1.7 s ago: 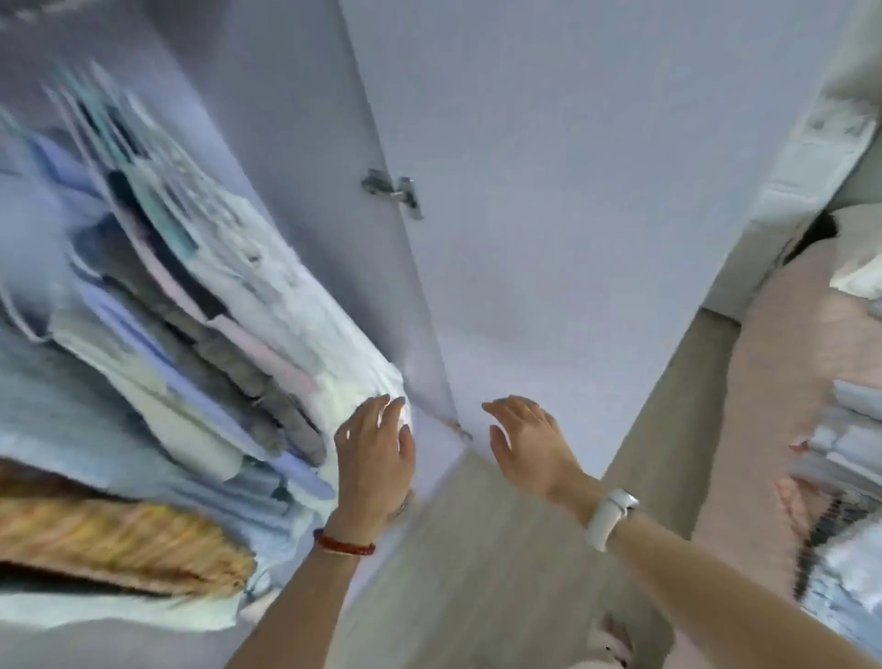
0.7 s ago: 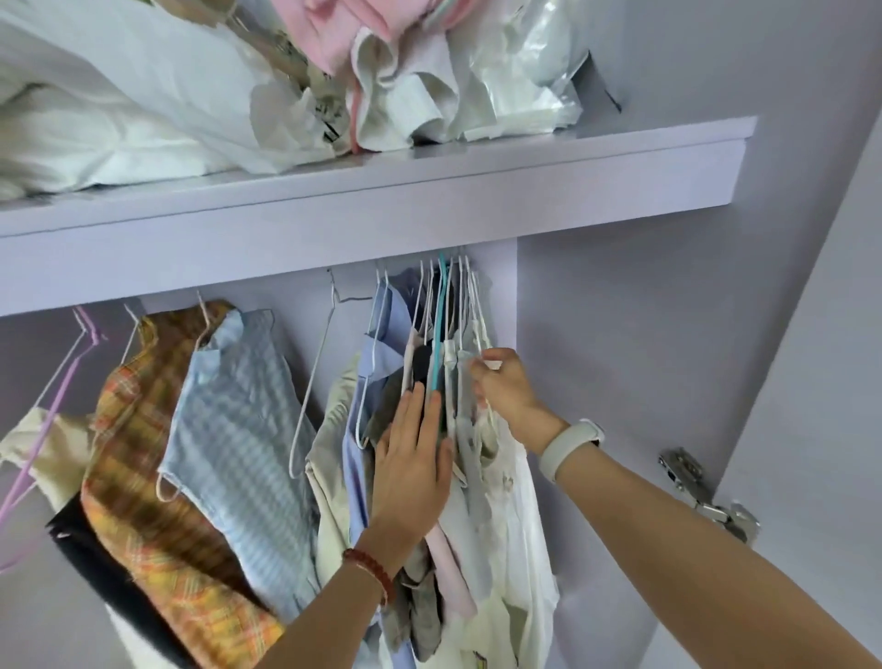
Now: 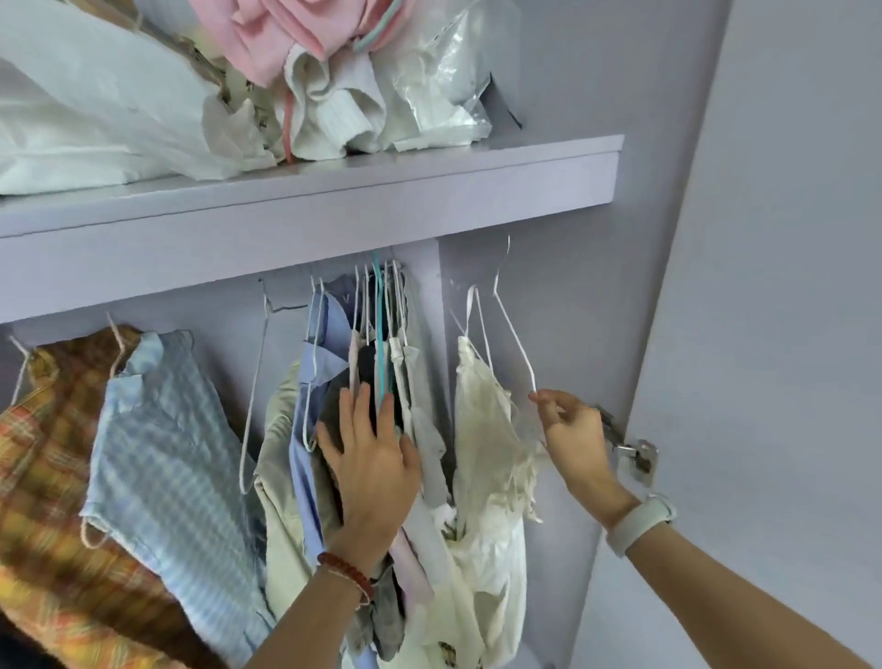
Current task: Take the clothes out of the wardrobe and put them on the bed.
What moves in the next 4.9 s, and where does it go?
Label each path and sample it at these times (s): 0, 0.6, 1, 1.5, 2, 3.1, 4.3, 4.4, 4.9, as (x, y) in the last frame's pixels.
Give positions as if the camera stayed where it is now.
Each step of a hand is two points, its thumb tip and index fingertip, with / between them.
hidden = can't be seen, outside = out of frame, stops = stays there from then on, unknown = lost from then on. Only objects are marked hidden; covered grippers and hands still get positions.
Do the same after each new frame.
white smocked dress on wire hanger: (492, 469) outside outside hidden outside hidden hidden hidden hidden
left hand: (397, 440)/(390, 399) (749, 665)/(744, 668) unknown
right hand: (545, 399)/(530, 396) outside unknown

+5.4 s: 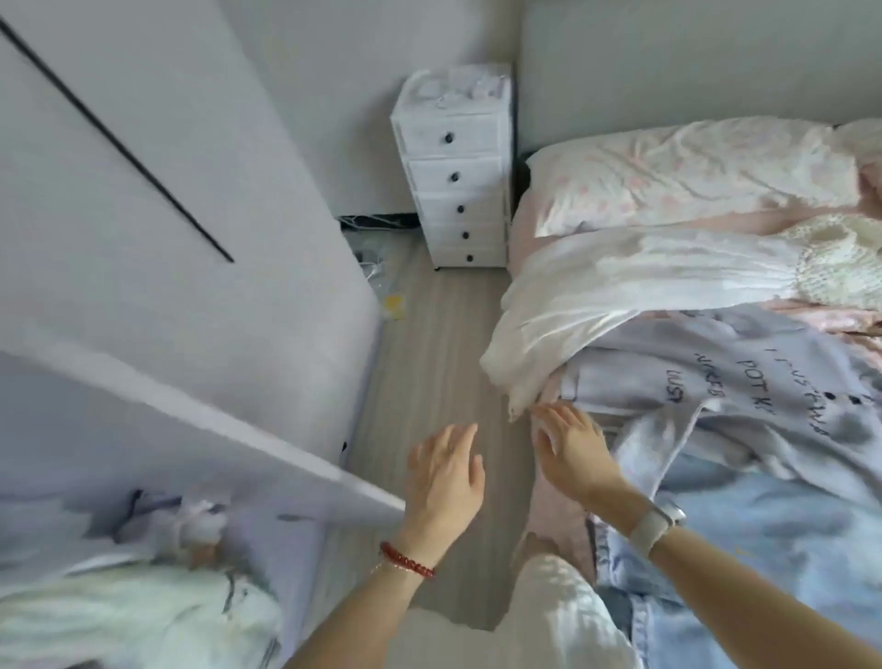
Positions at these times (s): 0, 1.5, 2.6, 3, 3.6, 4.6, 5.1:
left hand: (477, 454)/(474, 422) outside outside (23, 614)/(71, 588) outside unknown
right hand: (539, 429)/(529, 402) outside outside outside outside unknown

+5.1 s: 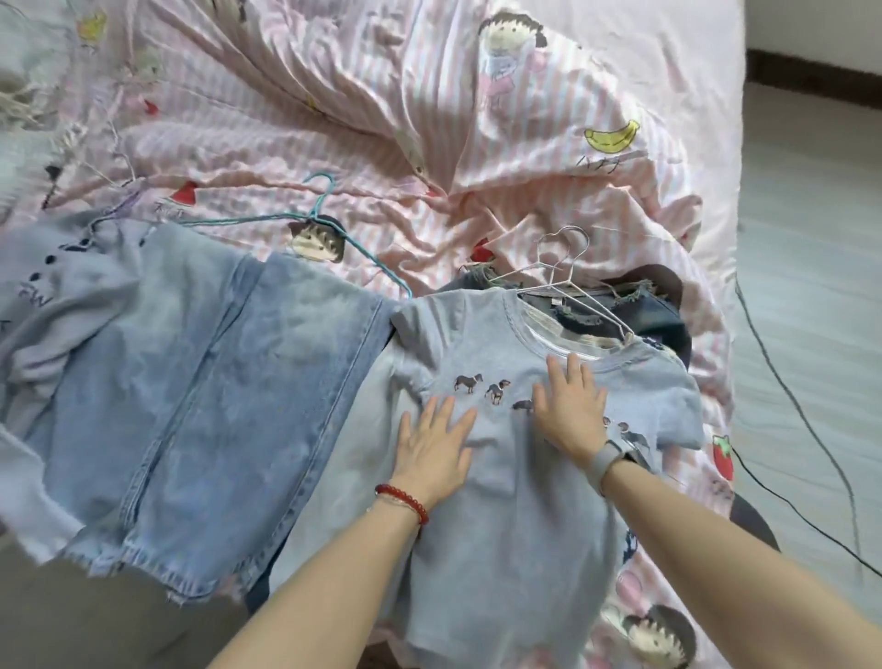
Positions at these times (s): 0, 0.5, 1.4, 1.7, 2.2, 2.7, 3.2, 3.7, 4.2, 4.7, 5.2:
gray T-shirt with animal print on hanger: (524, 483) (425, 367) stops
left hand: (466, 442)/(470, 400) outside unknown
right hand: (539, 383)/(550, 353) (186, 643)/(169, 583) unknown

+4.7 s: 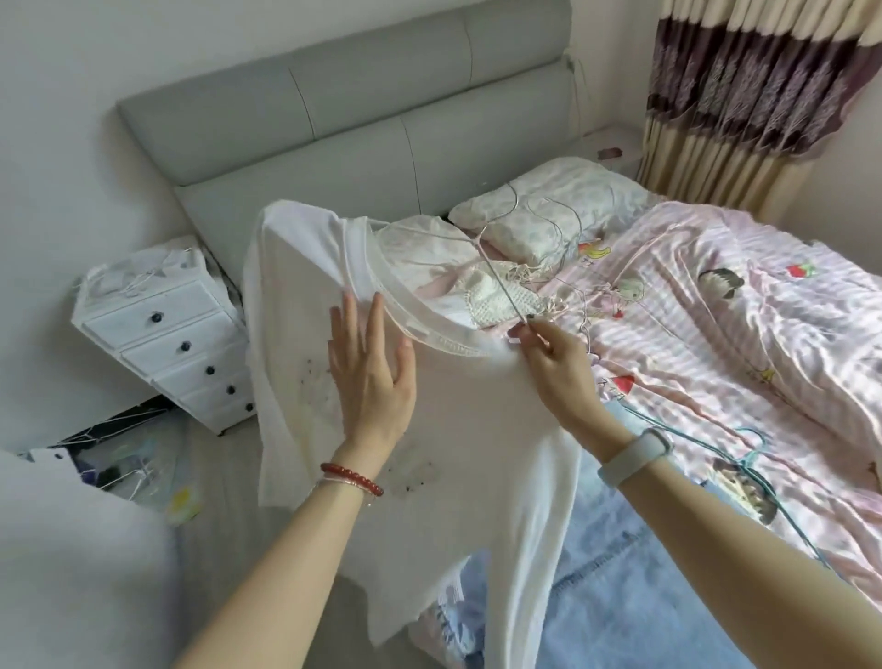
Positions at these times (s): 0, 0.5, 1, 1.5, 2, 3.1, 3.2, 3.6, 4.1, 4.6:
white sequined sweatshirt on hanger: (407, 448) (482, 393) (488, 404) (495, 402) (471, 387) hidden hidden hidden hidden hidden
left hand: (405, 334)/(377, 290) (559, 462)/(538, 445) (553, 528)/(527, 509) (511, 550)/(504, 570) (432, 443)/(416, 427) outside unknown
right hand: (523, 330)/(507, 341) (595, 351)/(587, 352) (605, 432)/(621, 420) (555, 540)/(561, 560) (489, 437)/(486, 433) outside outside unknown

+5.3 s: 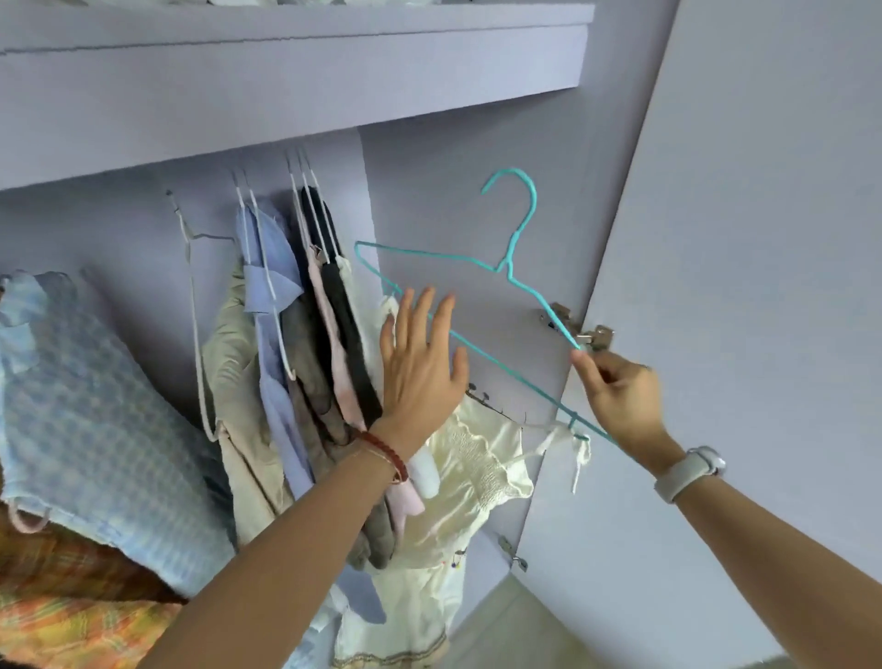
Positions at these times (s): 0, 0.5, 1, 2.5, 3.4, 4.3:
cream sundress on teal hanger: (448, 510) outside outside outside outside outside
left hand: (453, 353)/(446, 301) (723, 430)/(710, 432) outside outside outside outside
right hand: (572, 349)/(598, 388) outside unknown

